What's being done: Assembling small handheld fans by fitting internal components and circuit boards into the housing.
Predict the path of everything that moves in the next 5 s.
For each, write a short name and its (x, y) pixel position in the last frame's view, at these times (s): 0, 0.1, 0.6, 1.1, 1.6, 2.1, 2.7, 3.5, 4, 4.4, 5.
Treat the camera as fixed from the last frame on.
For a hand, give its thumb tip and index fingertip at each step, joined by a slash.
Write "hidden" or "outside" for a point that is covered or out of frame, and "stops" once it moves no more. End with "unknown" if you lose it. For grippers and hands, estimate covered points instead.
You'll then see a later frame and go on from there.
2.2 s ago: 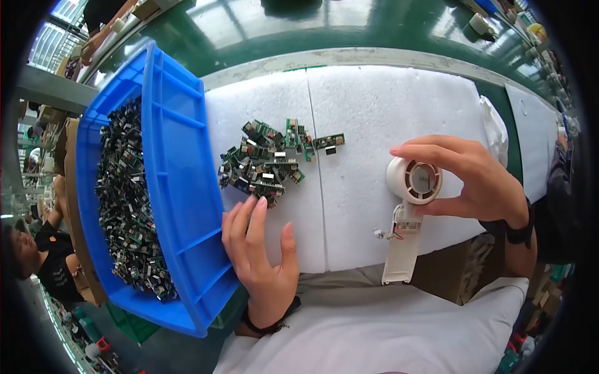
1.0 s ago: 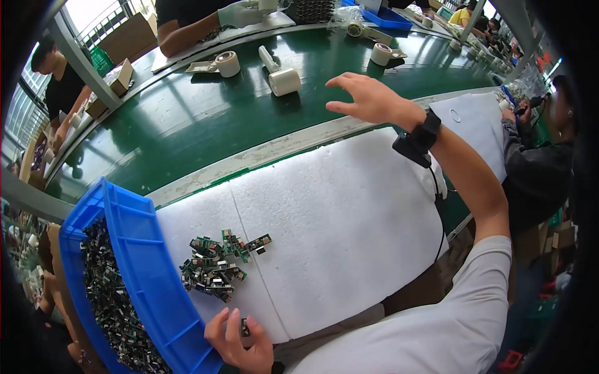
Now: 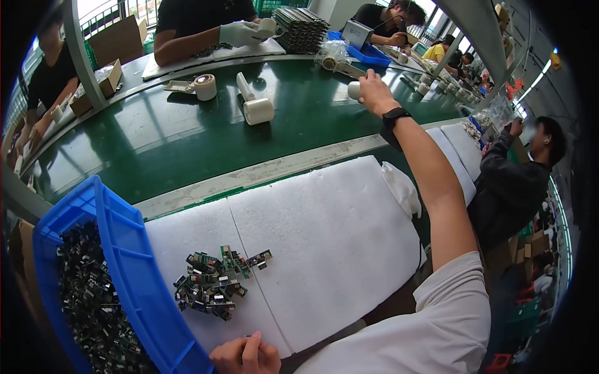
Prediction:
white handheld fan housing: (356, 90) (349, 89) (381, 174) (346, 258) (349, 252) (345, 246) (347, 245) (351, 270) (351, 271) stops
small green circuit board: hidden hidden hidden hidden (287, 314) (286, 307) (346, 317) (323, 305) (324, 306) (324, 306) (329, 311)
left hand: (261, 341)/(257, 334) (259, 342)/(255, 334) (258, 342)/(260, 336) (259, 346)/(266, 335) (296, 319)/(308, 301) (284, 321)/(281, 299) (325, 323)/(335, 310) (312, 314)/(317, 294) (314, 315)/(319, 297) (315, 315)/(321, 298) (319, 320)/(326, 299)
right hand: (366, 103)/(365, 85) (358, 100)/(358, 79) (391, 133)/(382, 138) (351, 242)/(352, 221) (336, 274)/(331, 269) (338, 276)/(337, 273) (341, 279)/(338, 276) (338, 302)/(336, 296) (339, 306)/(337, 298) stops

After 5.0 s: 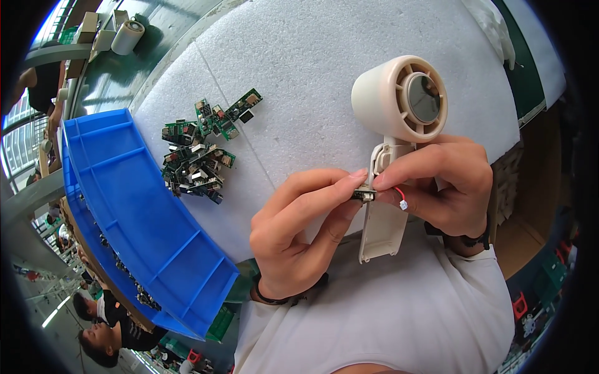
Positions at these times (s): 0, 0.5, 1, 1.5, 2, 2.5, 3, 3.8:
left hand: (350, 205)/(357, 174) (355, 215)/(370, 184) (357, 214)/(372, 184) (355, 209)/(365, 177) (346, 205)/(356, 172) (350, 205)/(356, 172) (349, 203)/(366, 184) (350, 202)/(361, 185)
right hand: (382, 191)/(384, 179) (386, 202)/(388, 188) (390, 200)/(392, 188) (392, 199)/(392, 185) (388, 210)/(385, 198) (392, 195)/(387, 186) (395, 196)/(389, 193) (380, 195)/(379, 184)

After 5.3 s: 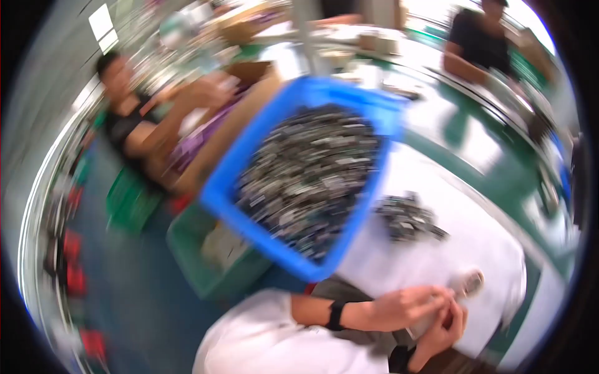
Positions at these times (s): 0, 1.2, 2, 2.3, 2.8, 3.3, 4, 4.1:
white handheld fan housing: (466, 284) (460, 276) (490, 150) stops
white handheld fan housing: hidden (536, 176) (536, 176) (525, 156) (530, 163) (526, 157) (527, 163) (520, 156)
left hand: (426, 308)/(446, 293) (394, 259)/(408, 239) (390, 257)/(400, 232) (391, 254)/(400, 234) (390, 254)/(397, 241) (384, 257)/(393, 251) (395, 267)/(407, 258) (395, 270)/(407, 258)
right hand: (443, 301)/(445, 299) (455, 296)/(482, 260) (510, 152)/(518, 158) (522, 178)/(530, 176) (524, 182)/(533, 177) (518, 177)/(527, 170) (527, 182)/(532, 170) (528, 182)/(533, 168)

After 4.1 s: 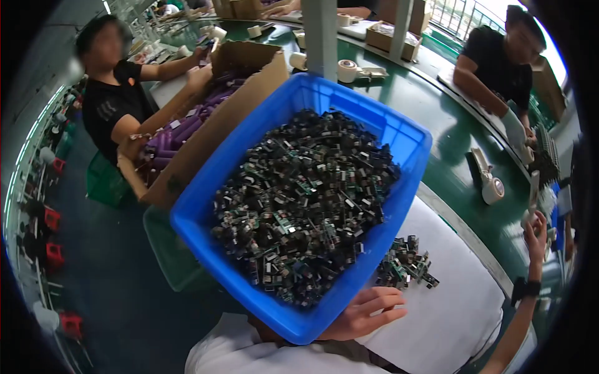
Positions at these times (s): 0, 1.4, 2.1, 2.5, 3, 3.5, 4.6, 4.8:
white handheld fan housing: (532, 210) (448, 317) (430, 328) (427, 330) (417, 329) stops
small green circuit board: hidden (409, 352) (409, 328) (402, 337) (403, 338) (405, 333) (409, 337) (415, 340)
left hand: (384, 310)/(400, 305) (390, 355)/(415, 361) (403, 337)/(416, 325) (401, 345)/(415, 336) (400, 345)/(416, 336) (404, 340)/(418, 333) (400, 337)/(422, 330) (401, 336)/(427, 331)
right hand: (527, 224)/(534, 211) (432, 343)/(437, 331) (405, 340)/(413, 333) (401, 343)/(412, 335) (400, 347)/(409, 339) (401, 344)/(412, 337) (410, 347)/(416, 342) (411, 345)/(419, 343)

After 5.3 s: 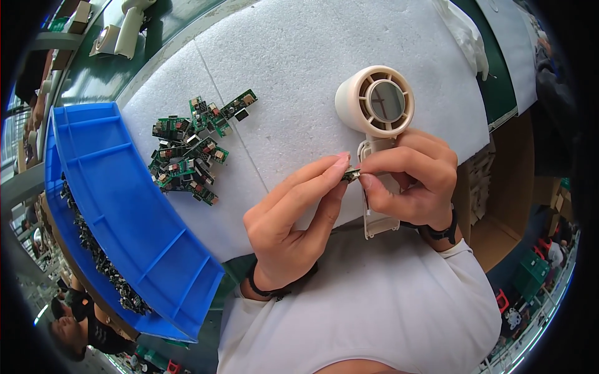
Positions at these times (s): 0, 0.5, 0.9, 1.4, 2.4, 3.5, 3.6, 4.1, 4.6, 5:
white handheld fan housing: (375, 125) (371, 134) (369, 137) (365, 132) (349, 111) (362, 130) (363, 131) (362, 126) (367, 150) outside
small green circuit board: (350, 175) (355, 190) (357, 190) (348, 177) (316, 161) (348, 182) (349, 183) (351, 168) (340, 192) hidden
small green circuit board: (239, 104) (239, 104) (239, 104) (239, 104) (239, 104) (239, 104) (239, 104) (239, 104) (239, 104) (252, 108)
left hand: (333, 186)/(340, 160) (339, 203)/(349, 175) (339, 199)/(352, 175) (334, 190)/(337, 164) (299, 165)/(295, 148) (328, 192)/(338, 176) (328, 193)/(341, 179) (334, 193)/(347, 171) (277, 148)/(262, 116) (276, 137)/(262, 110)
right hand: (364, 174)/(367, 169) (362, 194)/(364, 178) (362, 193)/(363, 178) (364, 190)/(365, 177) (344, 165)/(352, 161) (364, 182)/(357, 171) (364, 187)/(358, 175) (361, 182)/(364, 171) (381, 134)/(315, 81) outside

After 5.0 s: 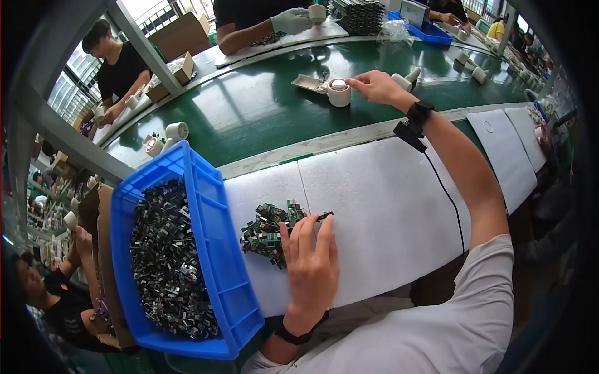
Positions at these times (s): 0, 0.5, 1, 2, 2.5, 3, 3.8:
white handheld fan housing: (334, 91) (314, 95) stops
white handheld fan housing: (403, 81) (397, 83) (431, 230) (397, 228) (391, 242) (387, 243) (385, 239)
small green circuit board: (324, 216) (349, 244) (348, 258) (382, 289) (359, 260) (360, 258) (364, 258)
left hand: (331, 238)/(329, 219) (342, 251)/(343, 236) (344, 268)/(340, 259) (367, 297)/(376, 288) (356, 274)/(350, 259) (360, 270)/(349, 253) (355, 270)/(361, 248)
right hand: (345, 88)/(349, 87) (389, 95)/(396, 83) (443, 204)/(418, 197) (386, 256)/(383, 246) (373, 269)/(375, 260) (370, 271)/(374, 261) (377, 265)/(377, 259)

